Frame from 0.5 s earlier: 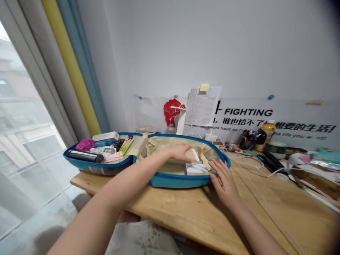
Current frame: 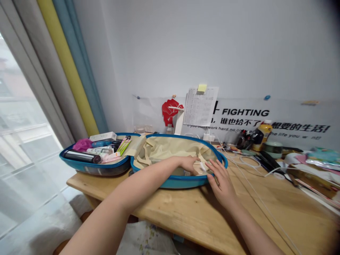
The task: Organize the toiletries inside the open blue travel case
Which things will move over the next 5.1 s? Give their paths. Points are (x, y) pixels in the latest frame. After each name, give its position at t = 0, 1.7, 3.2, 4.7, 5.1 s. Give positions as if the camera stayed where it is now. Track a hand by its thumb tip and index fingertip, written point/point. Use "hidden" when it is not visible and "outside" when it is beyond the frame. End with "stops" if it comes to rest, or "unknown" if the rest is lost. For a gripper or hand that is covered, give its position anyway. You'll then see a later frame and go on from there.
long white box: (103, 137) (116, 123) (178, 166) (168, 165) (168, 165)
black cylindrical bottle: (82, 157) (82, 157) (82, 157) (104, 135) (166, 150)
left hand: (198, 177)/(199, 159) (114, 129)/(114, 121) (177, 171)/(179, 163) (105, 144)/(106, 134) (166, 158)/(171, 144)

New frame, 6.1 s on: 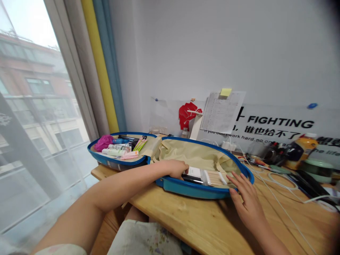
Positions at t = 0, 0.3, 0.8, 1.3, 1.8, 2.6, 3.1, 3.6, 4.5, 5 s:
black cylindrical bottle: (190, 178) (190, 180) (182, 177) stops
white tube: (112, 152) (112, 152) (112, 152) hidden hidden hidden (167, 141) (178, 158) stops
left hand: (184, 184)/(187, 173) (183, 184)/(187, 176) (158, 142)/(163, 142) (129, 154)/(136, 151) (130, 150)/(134, 147) (112, 155)/(117, 149) (162, 146)/(166, 140) (173, 162)/(175, 157) (173, 150)/(177, 149) (121, 152)/(126, 145)

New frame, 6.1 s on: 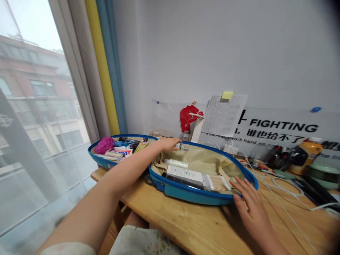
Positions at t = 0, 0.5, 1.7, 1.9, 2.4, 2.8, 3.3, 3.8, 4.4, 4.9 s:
small patterned tube: (182, 147) (184, 158) (178, 158) stops
small blue bottle: hidden hidden hidden hidden hidden (168, 132) (211, 169) (212, 171) (215, 172) (211, 171)
left hand: (176, 149)/(180, 142) (178, 160)/(180, 156) (127, 142)/(129, 135) (119, 145)/(122, 141) (121, 144)/(123, 141) (163, 137)/(165, 129) (206, 170)/(204, 167) (207, 173)/(206, 169) (208, 169)/(209, 166) (155, 139)/(157, 137)

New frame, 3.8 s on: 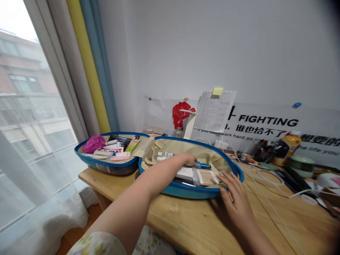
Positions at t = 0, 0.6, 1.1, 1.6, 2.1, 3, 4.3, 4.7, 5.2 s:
small white and orange packet: hidden hidden hidden hidden (135, 139) (171, 151) stops
green and pink flat packet: (131, 145) (131, 145) (131, 145) (131, 145) (131, 145) (131, 145) hidden (154, 130) (178, 167)
left hand: (198, 168)/(197, 164) (199, 164)/(200, 161) (146, 136)/(149, 135) (119, 156)/(122, 154) (133, 143)/(133, 141) (168, 149)/(170, 147) unknown

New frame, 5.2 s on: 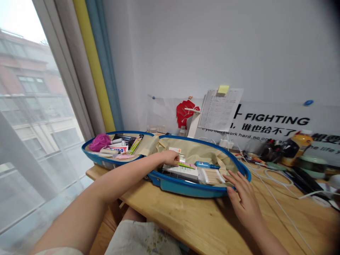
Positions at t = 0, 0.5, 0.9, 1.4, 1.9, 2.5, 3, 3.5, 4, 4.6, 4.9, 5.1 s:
green and pink flat packet: (134, 145) (134, 145) (134, 145) (137, 142) (137, 142) (176, 149) (183, 166) (183, 167) (181, 164) stops
green and pink flat packet: (137, 146) (137, 146) (137, 146) (137, 146) (137, 146) (137, 146) (137, 146) (137, 146) (138, 143) (139, 142) (141, 136) (159, 132)
left hand: (177, 166)/(177, 162) (175, 166)/(177, 163) (176, 150)/(176, 145) (139, 149)/(133, 146) (139, 151)/(135, 147) (168, 153)/(168, 149) (173, 169)/(173, 162) (174, 168)/(175, 162) (138, 138)/(138, 137) (136, 149)/(135, 144) (139, 143)/(138, 141) (154, 141)/(155, 137)

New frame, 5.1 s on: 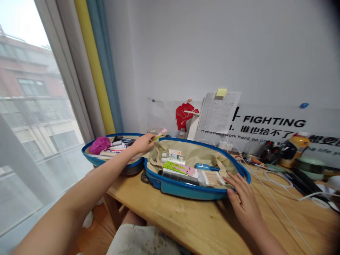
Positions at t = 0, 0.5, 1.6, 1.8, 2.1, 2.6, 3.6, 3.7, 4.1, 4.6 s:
green and pink flat packet: (159, 135) (181, 173) (178, 170) stops
white sachet with red and blue print: (120, 152) (120, 152) (120, 152) (120, 152) (120, 152) (122, 151) (157, 127) (177, 132) (205, 154) (205, 161)
left hand: (154, 144)/(155, 139) (170, 172)/(176, 168) (152, 143)/(154, 144) (127, 140)/(130, 140) (115, 149)/(118, 148) (119, 152)/(120, 150) (156, 128)/(156, 126) (174, 132)/(175, 130) (204, 153)/(206, 151) (198, 160)/(202, 157)

